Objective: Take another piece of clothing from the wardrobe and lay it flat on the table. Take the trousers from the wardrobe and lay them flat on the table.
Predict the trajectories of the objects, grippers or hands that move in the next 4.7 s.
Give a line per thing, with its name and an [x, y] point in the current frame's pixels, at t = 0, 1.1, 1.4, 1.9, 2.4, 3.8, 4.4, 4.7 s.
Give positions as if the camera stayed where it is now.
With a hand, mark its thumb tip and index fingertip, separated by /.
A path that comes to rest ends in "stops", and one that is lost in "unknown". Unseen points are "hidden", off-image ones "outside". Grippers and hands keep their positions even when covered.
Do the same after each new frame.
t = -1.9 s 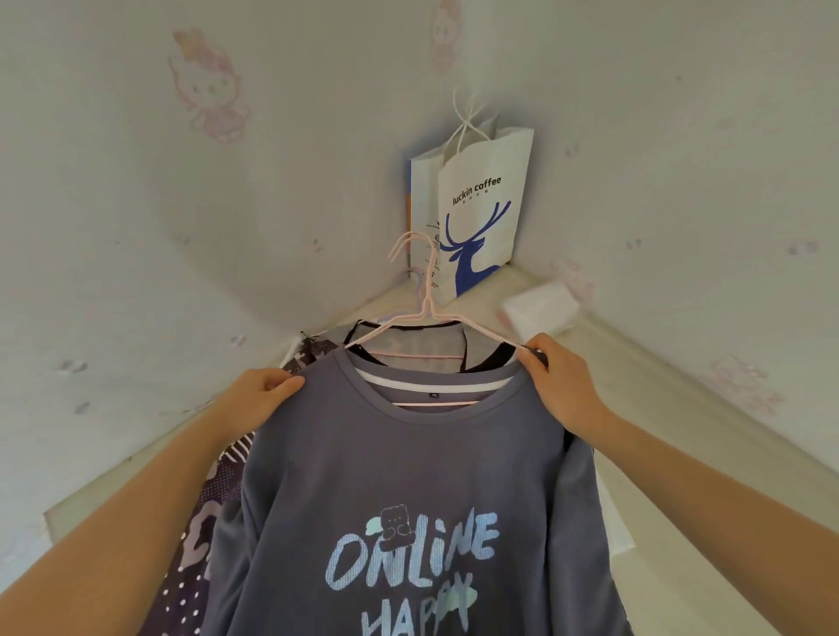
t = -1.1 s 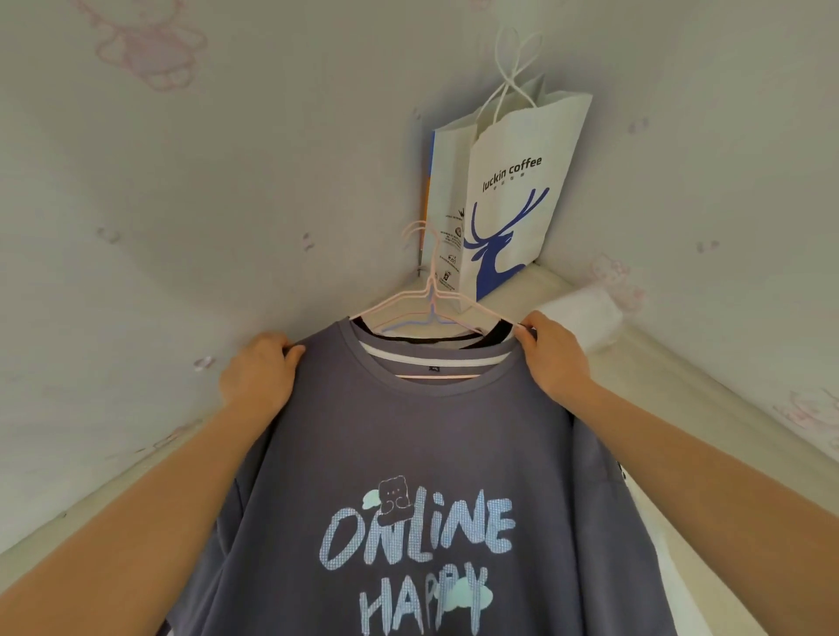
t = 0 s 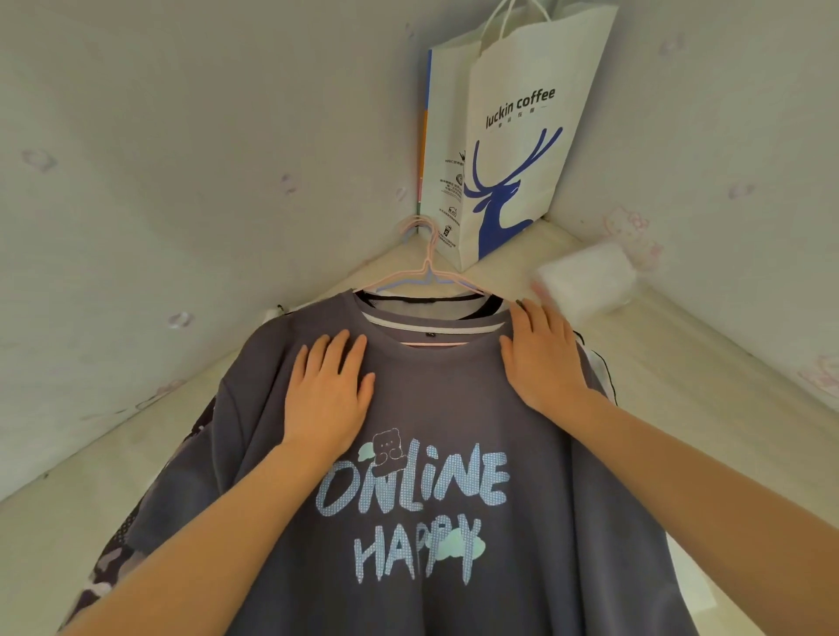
left hand: [365, 375]/[353, 340] outside/[391, 574] outside outside unknown
right hand: [504, 336]/[516, 304] outside/[518, 598] outside outside unknown

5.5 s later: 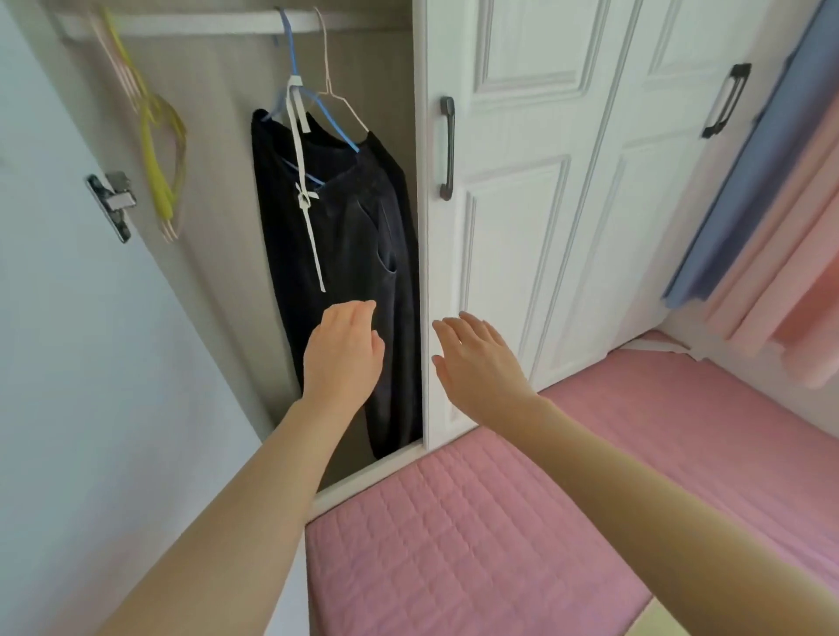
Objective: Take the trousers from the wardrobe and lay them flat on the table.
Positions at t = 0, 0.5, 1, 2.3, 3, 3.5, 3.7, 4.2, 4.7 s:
black drawstring trousers on a blue hanger: [338, 275] [338, 275] [338, 275] [318, 289] [304, 270] [317, 294] [320, 314] [337, 371] [351, 497]
black top on a pink hanger: [404, 249] [404, 249] [404, 249] [329, 209] [321, 176] [339, 208] [344, 223] [337, 313] hidden
left hand: [379, 330]/[371, 301] [361, 209]/[356, 172] [359, 176]/[368, 135] [290, 124]/[287, 126] [275, 76]/[284, 79] [283, 116]/[297, 118] [286, 134]/[297, 136] [253, 169]/[278, 164] [207, 268]/[223, 254]
right hand: [439, 357]/[443, 328] [394, 221]/[397, 198] [375, 179]/[381, 147] [342, 136]/[335, 128] [342, 97]/[328, 86] [352, 140]/[341, 133] [358, 156]/[347, 149] [363, 175]/[342, 174] [404, 333]/[366, 318]

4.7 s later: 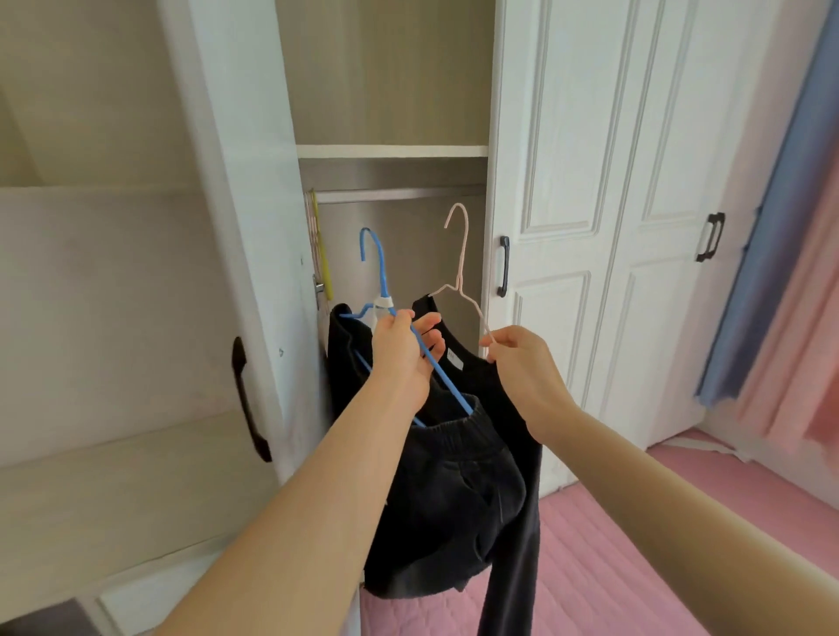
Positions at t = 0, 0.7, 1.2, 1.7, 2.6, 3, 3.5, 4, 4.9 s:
black drawstring trousers on a blue hanger: [439, 492] outside hidden hidden hidden hidden hidden hidden outside
black top on a pink hanger: [522, 479] outside hidden hidden hidden hidden hidden hidden outside
left hand: [408, 314]/[416, 308] [553, 435]/[582, 441] unknown
right hand: [501, 344]/[481, 339] [698, 483]/[643, 476] outside unknown

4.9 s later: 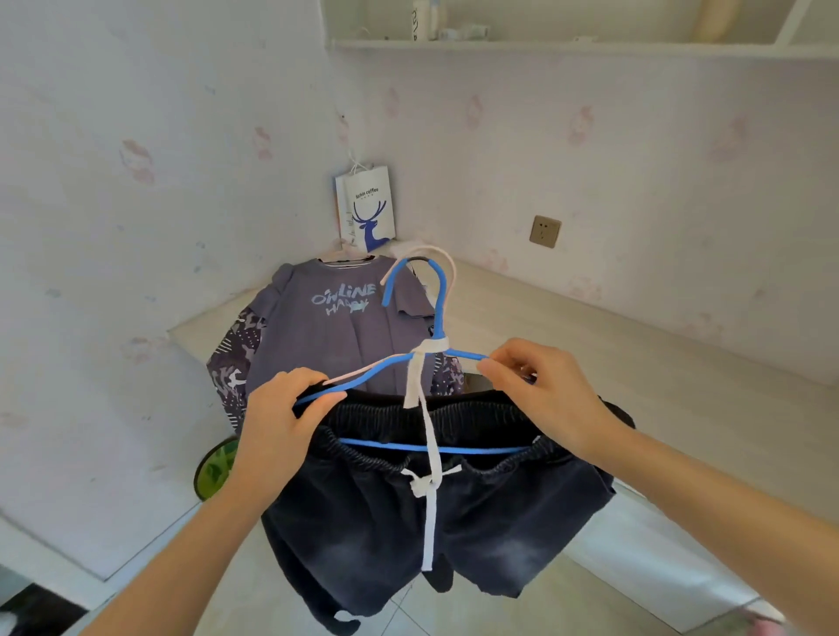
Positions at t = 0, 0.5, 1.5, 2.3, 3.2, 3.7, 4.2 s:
black drawstring trousers on a blue hanger: [439, 505] [377, 446] [332, 339] [346, 275] [357, 334] [354, 329] [357, 345]
black top on a pink hanger: [446, 399] [397, 316] [321, 189] [342, 163] [344, 236] hidden hidden
left hand: [337, 391]/[332, 391] [288, 314]/[284, 313] [224, 175]/[220, 166] [282, 155]/[277, 154] [297, 245]/[295, 247] [296, 232]/[293, 232] [303, 254]/[298, 255]
right hand: [481, 360]/[486, 377] [439, 291]/[445, 331] [376, 177]/[395, 180] [376, 154]/[387, 162] [374, 227]/[382, 231] [369, 224]/[376, 226] [371, 247]/[379, 250]

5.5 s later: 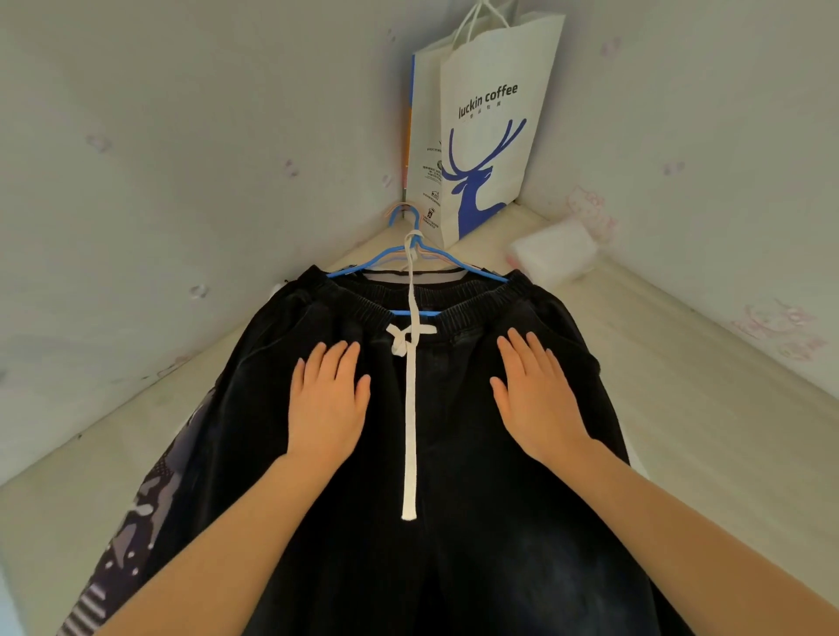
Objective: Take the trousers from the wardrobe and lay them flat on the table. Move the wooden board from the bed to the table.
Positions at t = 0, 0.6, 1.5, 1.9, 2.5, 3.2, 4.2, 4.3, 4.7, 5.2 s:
left hand: [363, 376]/[351, 342] [389, 620]/[379, 566] outside outside unknown
right hand: [494, 375]/[505, 333] [532, 612]/[538, 541] outside outside unknown

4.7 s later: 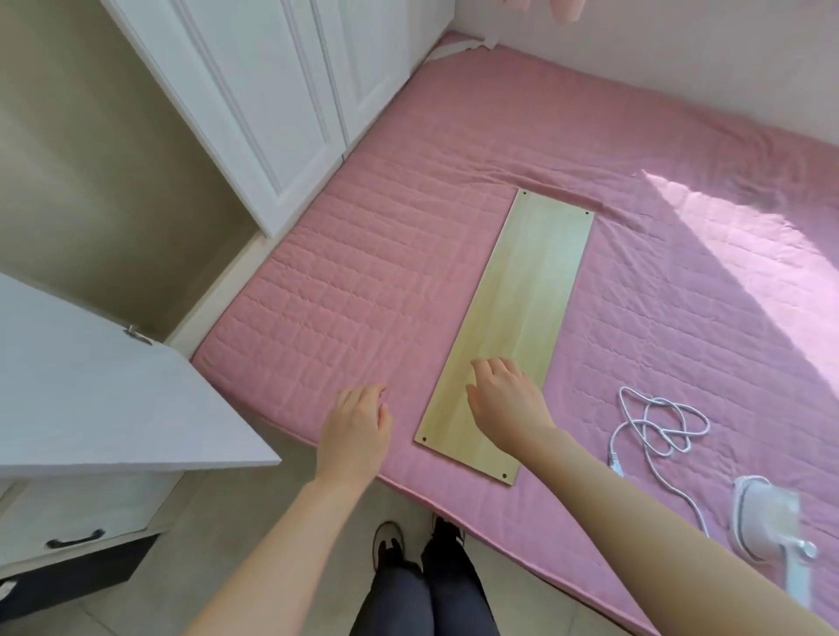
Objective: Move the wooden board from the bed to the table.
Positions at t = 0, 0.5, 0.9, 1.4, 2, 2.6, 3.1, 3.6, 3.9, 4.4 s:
light wooden board: [514, 321] [514, 321] [512, 327] [509, 336] [473, 414] [467, 425] [462, 430] [446, 444] [453, 451] [475, 475]
left hand: [380, 402]/[382, 384] [429, 376]/[429, 363] [448, 379]/[444, 364] [445, 387]/[436, 366] [392, 473]/[383, 458] [419, 423]/[407, 403] [416, 415]/[405, 405] [404, 435]/[393, 424] [416, 453]/[414, 437] [463, 490]/[464, 469]
right hand: [474, 381]/[477, 367] [517, 392]/[521, 387] [526, 386]/[542, 380] [521, 390]/[535, 390] [477, 489]/[488, 485] [513, 435]/[504, 437] [500, 430]/[506, 432] [472, 461]/[479, 461] [472, 433]/[464, 402] [505, 453]/[492, 453]

